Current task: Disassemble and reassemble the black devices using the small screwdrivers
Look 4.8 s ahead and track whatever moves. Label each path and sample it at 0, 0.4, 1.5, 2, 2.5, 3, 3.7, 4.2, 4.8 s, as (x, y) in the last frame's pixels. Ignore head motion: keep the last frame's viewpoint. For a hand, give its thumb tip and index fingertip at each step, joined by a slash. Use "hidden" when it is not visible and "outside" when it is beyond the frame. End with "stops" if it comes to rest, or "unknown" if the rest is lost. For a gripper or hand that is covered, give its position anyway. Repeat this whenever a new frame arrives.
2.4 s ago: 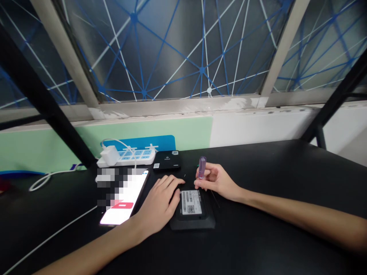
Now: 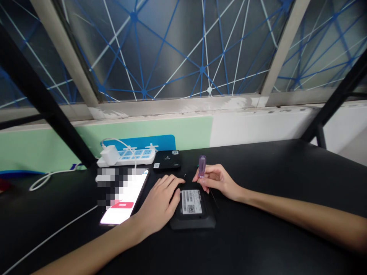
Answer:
right hand: (200, 181)/(196, 182) (195, 189)/(198, 180) (199, 182)/(193, 181) (196, 189)/(201, 181) (197, 183)/(195, 180) (195, 185)/(199, 181) (195, 186)/(199, 179) (196, 182)/(197, 181) (196, 188)/(194, 179)

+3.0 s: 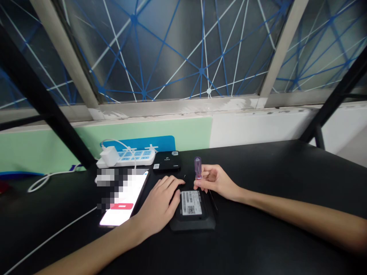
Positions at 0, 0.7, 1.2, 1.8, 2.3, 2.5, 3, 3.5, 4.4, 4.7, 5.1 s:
small purple-handled screwdriver: (198, 172) (199, 172) (198, 171) (198, 174) (197, 171) (199, 169) (208, 165) (217, 174) (222, 173) (223, 171) (222, 174)
left hand: (180, 190)/(189, 184) (180, 190)/(189, 183) (180, 190)/(189, 184) (179, 191)/(189, 184) (179, 190)/(188, 184) (180, 190)/(189, 184) (179, 191)/(188, 183) (188, 206)/(198, 191) (185, 199)/(193, 185) (182, 195)/(193, 184) (181, 194)/(189, 183)
right hand: (195, 186)/(199, 181) (195, 187)/(199, 180) (196, 182)/(197, 182) (196, 189)/(194, 179) (196, 184)/(195, 180) (198, 181)/(195, 178) (203, 174)/(199, 173) (204, 169)/(202, 180) (211, 160)/(215, 179) (210, 159)/(216, 178) (206, 164)/(214, 183)

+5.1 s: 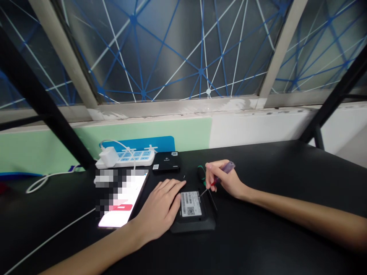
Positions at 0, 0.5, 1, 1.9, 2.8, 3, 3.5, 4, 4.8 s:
small purple-handled screwdriver: (221, 175) (222, 176) (220, 174) (213, 170) (202, 172) (199, 174) (201, 171) (201, 170) (200, 166)
right hand: (206, 164)/(213, 184) (204, 169)/(213, 190) (202, 166)/(211, 187) (194, 172)/(202, 175) (197, 188)/(201, 184) (196, 189)/(201, 186) (197, 185)/(197, 186) (196, 186)/(200, 183) (198, 179)/(192, 169)

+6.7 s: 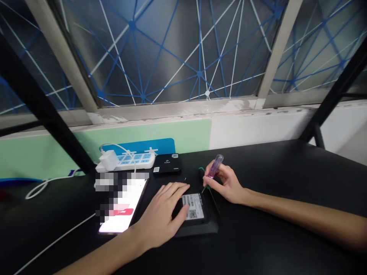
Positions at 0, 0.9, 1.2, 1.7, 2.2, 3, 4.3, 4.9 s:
small purple-handled screwdriver: (213, 171) (206, 173) (203, 176) (205, 174) (203, 173) (203, 173) (202, 174) (198, 172)
right hand: (205, 179)/(207, 178) (200, 184)/(199, 177) (198, 191)/(204, 187) (198, 189)/(198, 189) (198, 192)/(201, 187) (198, 193)/(203, 186) (198, 189)/(198, 188) (198, 189)/(200, 189)

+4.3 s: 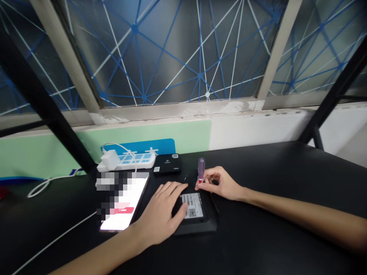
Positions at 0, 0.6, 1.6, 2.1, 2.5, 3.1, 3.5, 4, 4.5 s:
small purple-handled screwdriver: (201, 173) (198, 172) (201, 173) (198, 173) (208, 172) (199, 171) (200, 168) (203, 165) (212, 167)
right hand: (198, 188)/(198, 188) (197, 188)/(200, 189) (197, 188)/(198, 188) (197, 189)/(198, 185) (197, 192)/(201, 189) (198, 188)/(200, 184) (198, 184)/(197, 183) (200, 178)/(197, 179) (199, 176)/(198, 174)

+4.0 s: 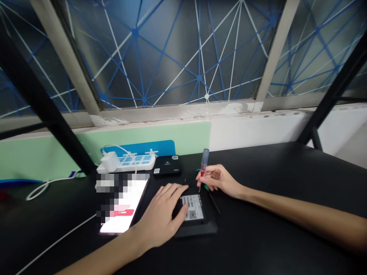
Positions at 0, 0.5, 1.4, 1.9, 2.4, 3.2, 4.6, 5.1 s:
small purple-handled screwdriver: (204, 167) (212, 168) (213, 172) (213, 173) (216, 176) (210, 173) (200, 175) (197, 177)
right hand: (201, 179)/(197, 180) (199, 177)/(198, 175) (200, 180)/(203, 188) (201, 182)/(206, 189) (203, 185)/(206, 194) (197, 187)/(200, 186) (197, 193)/(202, 190) (198, 194)/(200, 189)

